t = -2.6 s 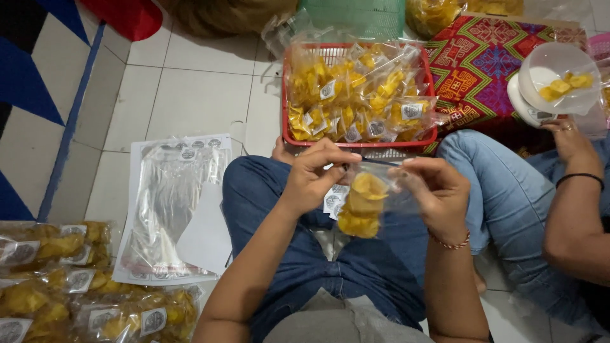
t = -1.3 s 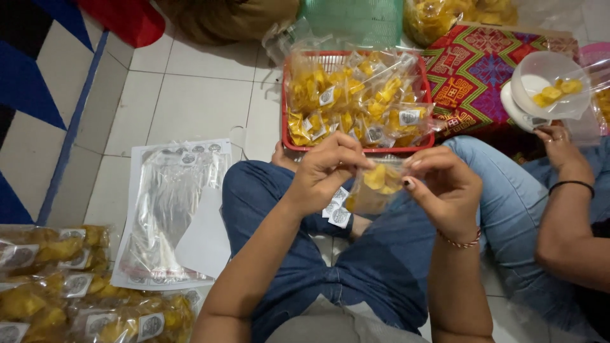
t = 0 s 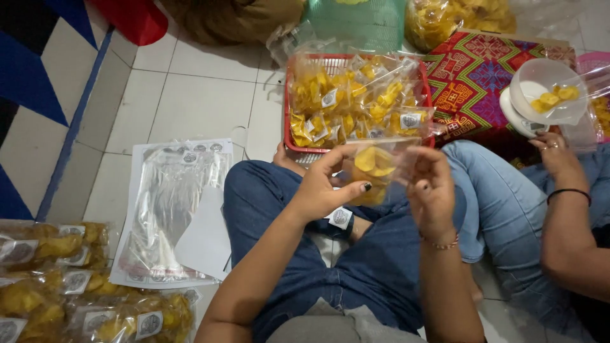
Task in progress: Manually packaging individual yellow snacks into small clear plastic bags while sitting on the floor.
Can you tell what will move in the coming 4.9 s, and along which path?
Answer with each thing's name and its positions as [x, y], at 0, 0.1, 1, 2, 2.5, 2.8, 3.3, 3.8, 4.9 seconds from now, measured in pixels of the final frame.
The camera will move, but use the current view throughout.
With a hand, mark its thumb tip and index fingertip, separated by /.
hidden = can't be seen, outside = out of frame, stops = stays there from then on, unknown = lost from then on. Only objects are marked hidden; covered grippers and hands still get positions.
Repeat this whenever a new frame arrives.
small clear bag of yellow chips: [374, 171] [371, 172] [364, 182] [365, 190] [371, 180] [369, 185] [344, 206] [327, 211] [369, 166]
left hand: [371, 187]/[366, 150] [370, 188]/[365, 149] [358, 196]/[354, 155] [327, 191]/[351, 162] [365, 198]/[364, 157] [349, 198]/[362, 170] [318, 215]/[330, 200] [298, 211]/[314, 203] [310, 177]/[310, 166]
right hand: [424, 182]/[417, 147] [399, 197]/[400, 159] [377, 196]/[380, 192] [390, 189]/[388, 198] [381, 193]/[389, 190] [393, 192]/[389, 197] [368, 211]/[367, 220] [347, 210]/[344, 216] [383, 168]/[390, 154]

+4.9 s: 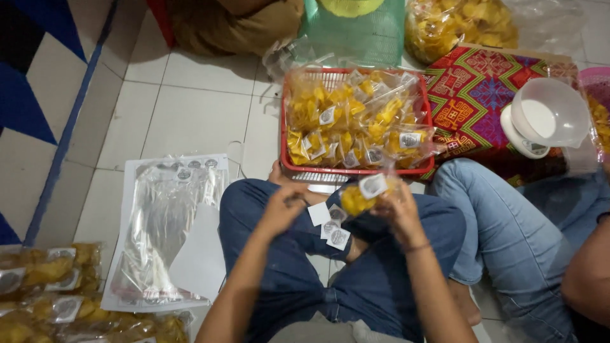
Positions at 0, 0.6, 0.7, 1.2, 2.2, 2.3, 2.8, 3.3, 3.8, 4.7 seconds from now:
small clear bag of yellow chips: [367, 192] [360, 130] stops
small clear bag of yellow chips: [386, 114] [386, 114] [386, 114] [391, 108] [400, 153] [388, 165] [327, 226] [343, 212] [361, 227] [352, 244]
left hand: [307, 203]/[307, 191] [263, 182]/[272, 171] [264, 183]/[273, 171] [264, 178]/[275, 169] [287, 184]/[289, 174] [316, 201]/[310, 180] [322, 246]/[321, 224] [337, 227]/[331, 208] [345, 244]/[342, 202] [338, 248]/[331, 212]
right hand: [382, 193]/[388, 179] [367, 137]/[375, 136] [360, 138]/[369, 141] [387, 109]/[399, 109] [380, 175]/[409, 161] [368, 188]/[396, 170] [332, 251]/[337, 230] [344, 231]/[350, 222] [370, 225]/[370, 215] [359, 241]/[376, 198]

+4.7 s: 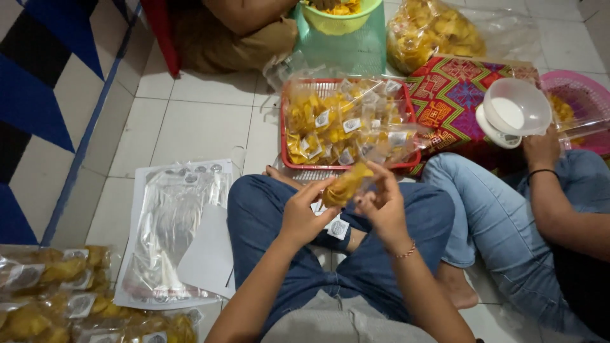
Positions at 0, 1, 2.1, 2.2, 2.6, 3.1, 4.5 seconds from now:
small clear bag of yellow chips: [353, 181] [354, 202] [289, 188] [288, 185] [278, 186] [302, 159] [356, 135]
white paper label with round logo: [337, 194] [337, 194] [337, 194] [337, 194] [337, 194] [340, 196] [401, 122]
left hand: [341, 209]/[333, 176] [329, 229]/[332, 208] [285, 190]/[289, 173] [285, 187]/[288, 174] [276, 185]/[280, 172] [293, 155]/[308, 146] [347, 161]/[330, 132]
right hand: [358, 198]/[371, 163] [391, 176]/[385, 180] [332, 212]/[336, 194] [334, 211]/[337, 194] [344, 205]/[344, 189] [344, 204]/[347, 191] [415, 134]/[416, 125]

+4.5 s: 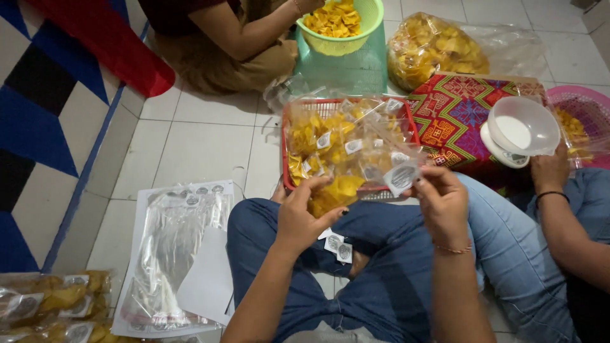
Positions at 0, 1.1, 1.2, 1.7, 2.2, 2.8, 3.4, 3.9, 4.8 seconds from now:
small clear bag of yellow chips: [355, 181] [359, 192] [360, 190] [360, 181] [369, 179] [373, 180] [376, 180] [379, 184] [362, 174]
white paper label with round logo: [402, 177] [415, 183] [409, 182] [377, 179] [398, 180] [401, 181] [403, 185] [397, 189] [402, 174]
left hand: [345, 213]/[327, 181] [347, 218]/[332, 185] [349, 214]/[334, 183] [342, 197]/[330, 169] [348, 201]/[340, 167] [354, 200]/[350, 166] [360, 199]/[359, 165] [370, 201]/[365, 165] [338, 195]/[332, 169]
right hand: [418, 179]/[418, 169] [433, 182]/[422, 159] [429, 181]/[427, 160] [412, 207]/[396, 180] [417, 185]/[400, 171] [421, 181]/[414, 171] [424, 192]/[423, 176] [423, 192]/[419, 179] [431, 182]/[425, 156]

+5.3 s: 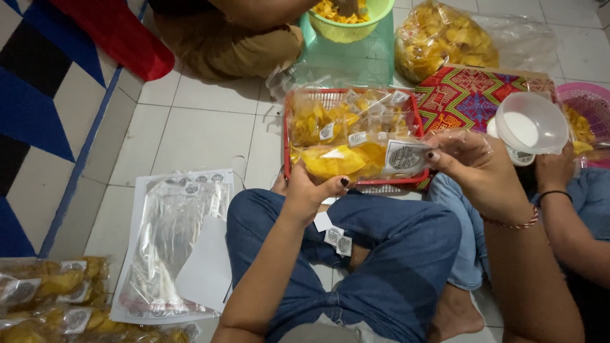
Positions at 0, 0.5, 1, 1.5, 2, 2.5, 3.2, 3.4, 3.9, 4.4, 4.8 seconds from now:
small clear bag of yellow chips: [364, 160] [361, 157] [360, 159] [357, 161] [355, 160] [358, 161] [354, 163] [356, 163] [357, 162] [357, 162] [352, 162]
white paper label with round logo: [405, 158] [399, 157] [390, 159] [387, 162] [380, 160] [383, 165] [381, 169] [387, 166] [387, 164] [387, 166] [378, 163]
right hand: [433, 162]/[428, 145] [428, 163]/[420, 141] [421, 157]/[420, 145] [405, 160]/[410, 148] [397, 156]/[397, 134] [399, 161]/[400, 142] [399, 163]/[395, 143] [404, 164]/[400, 142] [411, 161]/[417, 135] [413, 160]/[412, 142] [405, 162]/[401, 134]

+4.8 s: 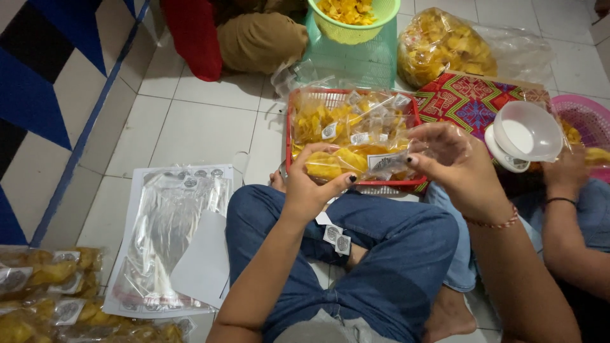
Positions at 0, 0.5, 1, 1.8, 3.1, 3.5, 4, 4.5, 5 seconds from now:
small clear bag of yellow chips: [361, 162] [361, 164] [363, 166] [362, 172] [365, 179] [365, 175] [360, 176] [358, 187] [368, 193]
white paper label with round logo: [387, 164] [385, 167] [385, 169] [378, 175] [377, 181] [375, 175] [365, 179] [354, 191] [353, 197]
left hand: [350, 180]/[333, 152] [352, 183]/[335, 153] [352, 185]/[337, 157] [348, 192]/[336, 161] [356, 196]/[340, 164] [361, 202]/[342, 162] [343, 199]/[335, 166] [330, 207]/[327, 178] [329, 203]/[346, 200]
right hand: [414, 164]/[412, 137] [410, 166]/[409, 140] [407, 172]/[409, 139] [403, 173]/[401, 147] [396, 183]/[396, 148] [399, 174]/[394, 150] [408, 171]/[401, 153] [428, 176]/[424, 169] [439, 186]/[441, 164]

